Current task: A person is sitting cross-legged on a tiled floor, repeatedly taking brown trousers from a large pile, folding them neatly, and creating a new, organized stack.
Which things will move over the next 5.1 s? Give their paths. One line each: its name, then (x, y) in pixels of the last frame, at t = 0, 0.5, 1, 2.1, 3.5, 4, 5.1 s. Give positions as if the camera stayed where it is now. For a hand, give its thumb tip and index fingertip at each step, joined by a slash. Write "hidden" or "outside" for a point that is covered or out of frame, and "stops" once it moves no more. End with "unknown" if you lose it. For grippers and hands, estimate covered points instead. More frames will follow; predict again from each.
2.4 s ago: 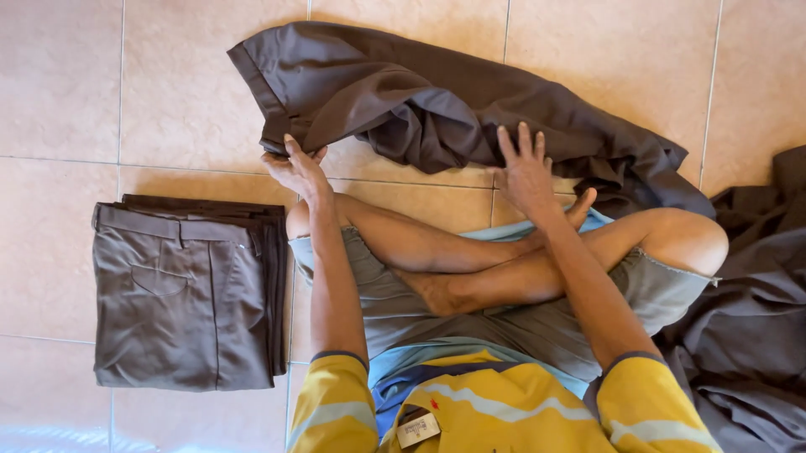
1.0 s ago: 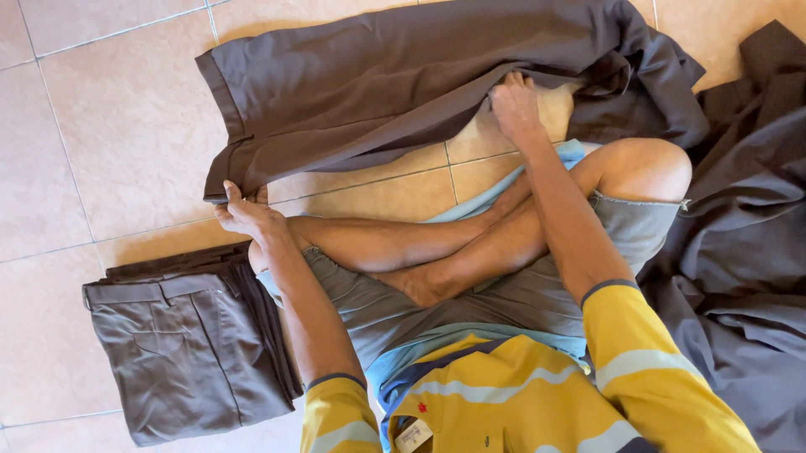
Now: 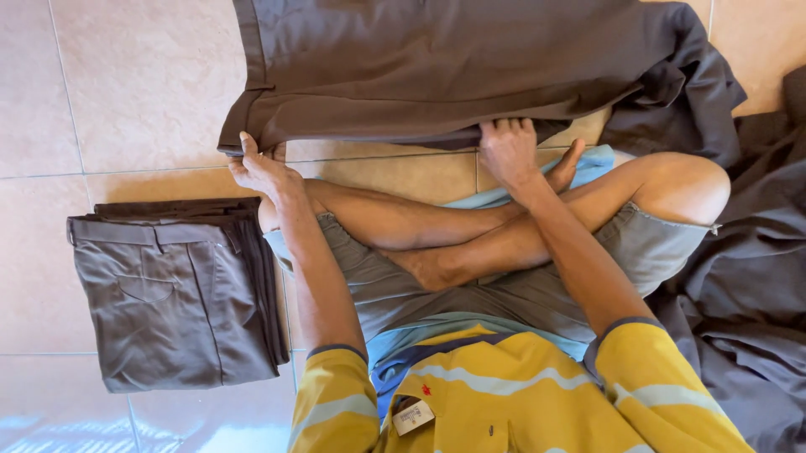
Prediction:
brown trousers: (453, 65) (459, 59) (454, 60) (483, 52) (416, 86) (423, 93) (406, 89)
left hand: (242, 136)/(233, 141) (244, 136)/(241, 145) (243, 136)/(236, 141) (479, 115)/(484, 101) (291, 130)/(294, 121) (292, 133)/(295, 121) (337, 128)/(341, 115)
right hand: (488, 147)/(488, 135) (521, 116)/(516, 105) (519, 119)/(515, 127) (510, 115)/(511, 106) (552, 108)/(550, 105) (535, 151)/(535, 131) (658, 38)/(642, 26)

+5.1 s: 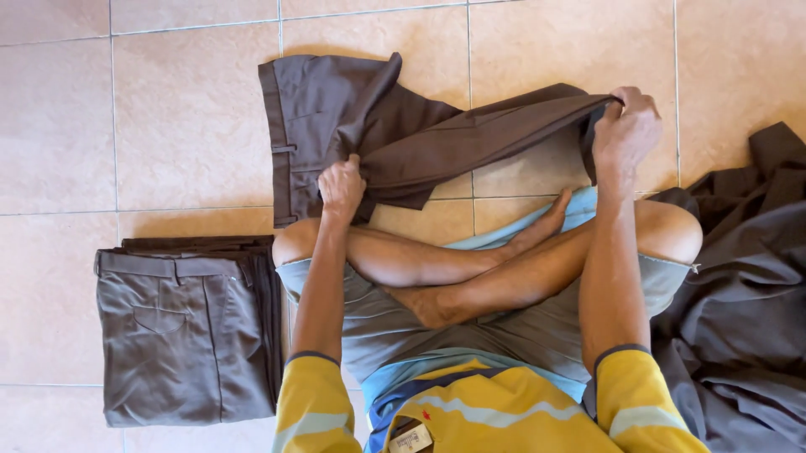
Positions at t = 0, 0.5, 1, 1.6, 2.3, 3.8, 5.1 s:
brown trousers: (409, 145) (403, 94) (401, 134) (393, 124) (391, 137) stops
left hand: (347, 176)/(352, 165) (251, 156)/(226, 110) (344, 184)/(336, 165) (368, 195)/(370, 170) (376, 209)/(372, 204) (396, 175)/(365, 151) (401, 184)/(367, 153)
right hand: (623, 107)/(609, 97) (586, 113)/(577, 100) (535, 155)/(546, 147) (561, 134)/(570, 137) (560, 145)/(570, 148) (560, 142)/(579, 138) (554, 137)/(567, 137)

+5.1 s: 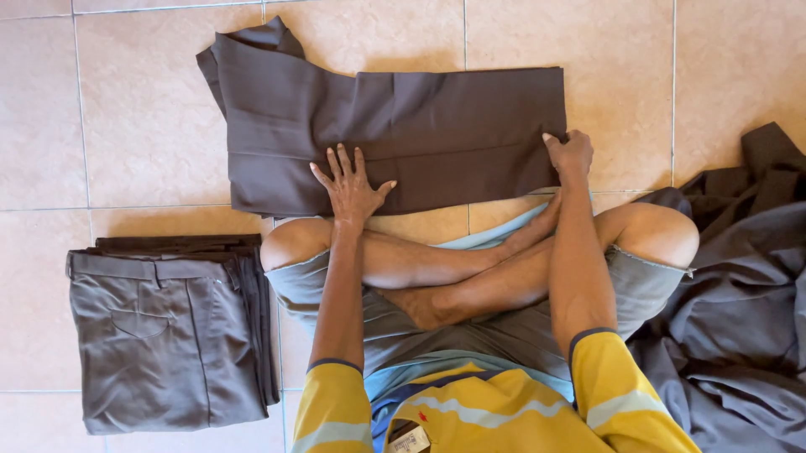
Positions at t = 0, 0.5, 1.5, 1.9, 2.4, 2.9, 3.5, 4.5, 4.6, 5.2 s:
brown trousers: (384, 136) (343, 132) (413, 111) (401, 113) (374, 113) (429, 116) (444, 115) (400, 120) (404, 117) (424, 120)
left hand: (393, 183)/(357, 149) (404, 194)/(392, 155) (407, 191)/(394, 156) (405, 194)/(407, 177) (408, 196)/(406, 180) (408, 186)/(392, 185) (435, 165)/(430, 141) (413, 169)/(402, 157) (411, 167)/(398, 161) (434, 192)/(434, 165)
right hand: (549, 134)/(562, 134) (445, 125)/(451, 118) (542, 142)/(560, 133) (580, 110)/(578, 99) (490, 118)/(500, 111) (601, 125)/(629, 114) (529, 145)/(553, 121) (553, 125)/(572, 125) (556, 122)/(573, 124) (603, 109)/(614, 113)

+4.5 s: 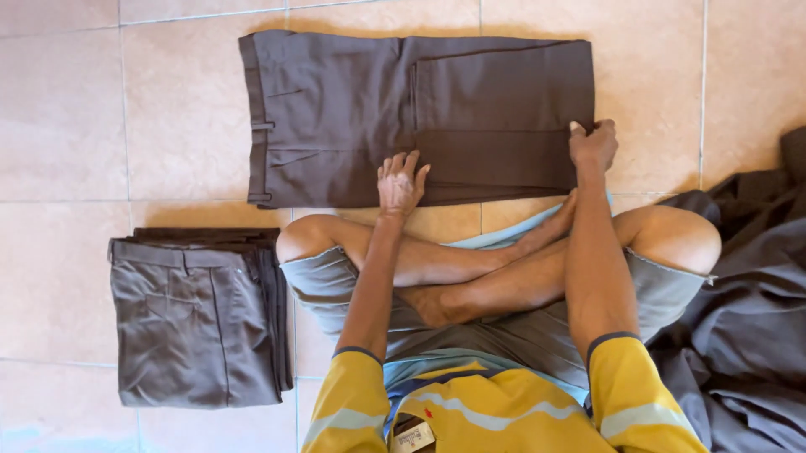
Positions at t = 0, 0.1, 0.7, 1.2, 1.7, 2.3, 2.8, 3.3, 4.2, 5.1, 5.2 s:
brown trousers: (418, 120) (423, 116) (440, 119) (414, 121) (419, 116) (441, 119) (442, 124) (433, 120) (436, 97) (444, 92) (449, 92)
left hand: (429, 168)/(419, 156) (427, 165)/(416, 160) (450, 191)/(451, 163) (472, 199)/(484, 192) (479, 188)/(488, 187) (385, 163)/(355, 163) (387, 155)/(363, 158) (373, 111)/(358, 99) (455, 199)/(443, 167) (425, 179)/(424, 173) (407, 173)/(407, 168)
right hand: (576, 125)/(596, 125) (580, 122)/(598, 124) (625, 108)/(637, 112) (444, 67)/(444, 57) (489, 153)/(506, 152) (467, 152)/(502, 120) (461, 163)/(491, 128) (475, 156)/(506, 130) (466, 165)/(471, 180) (492, 172)/(513, 163) (510, 165)/(531, 154)

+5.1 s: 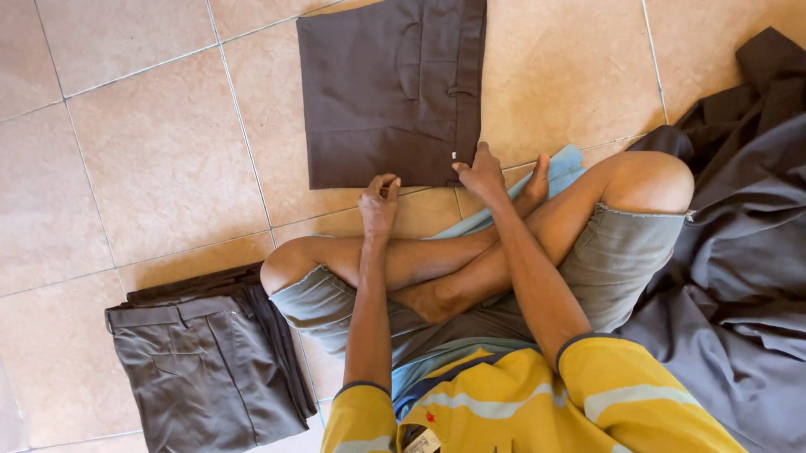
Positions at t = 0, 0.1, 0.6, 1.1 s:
brown trousers: (392, 94) (395, 93) (424, 97) (425, 101)
left hand: (395, 183)/(393, 178) (376, 181)/(375, 177) (405, 197)/(401, 194) (320, 148)/(324, 152)
right hand: (459, 161)/(478, 146) (474, 150)/(491, 134) (468, 151)/(486, 115) (459, 159)/(470, 129)

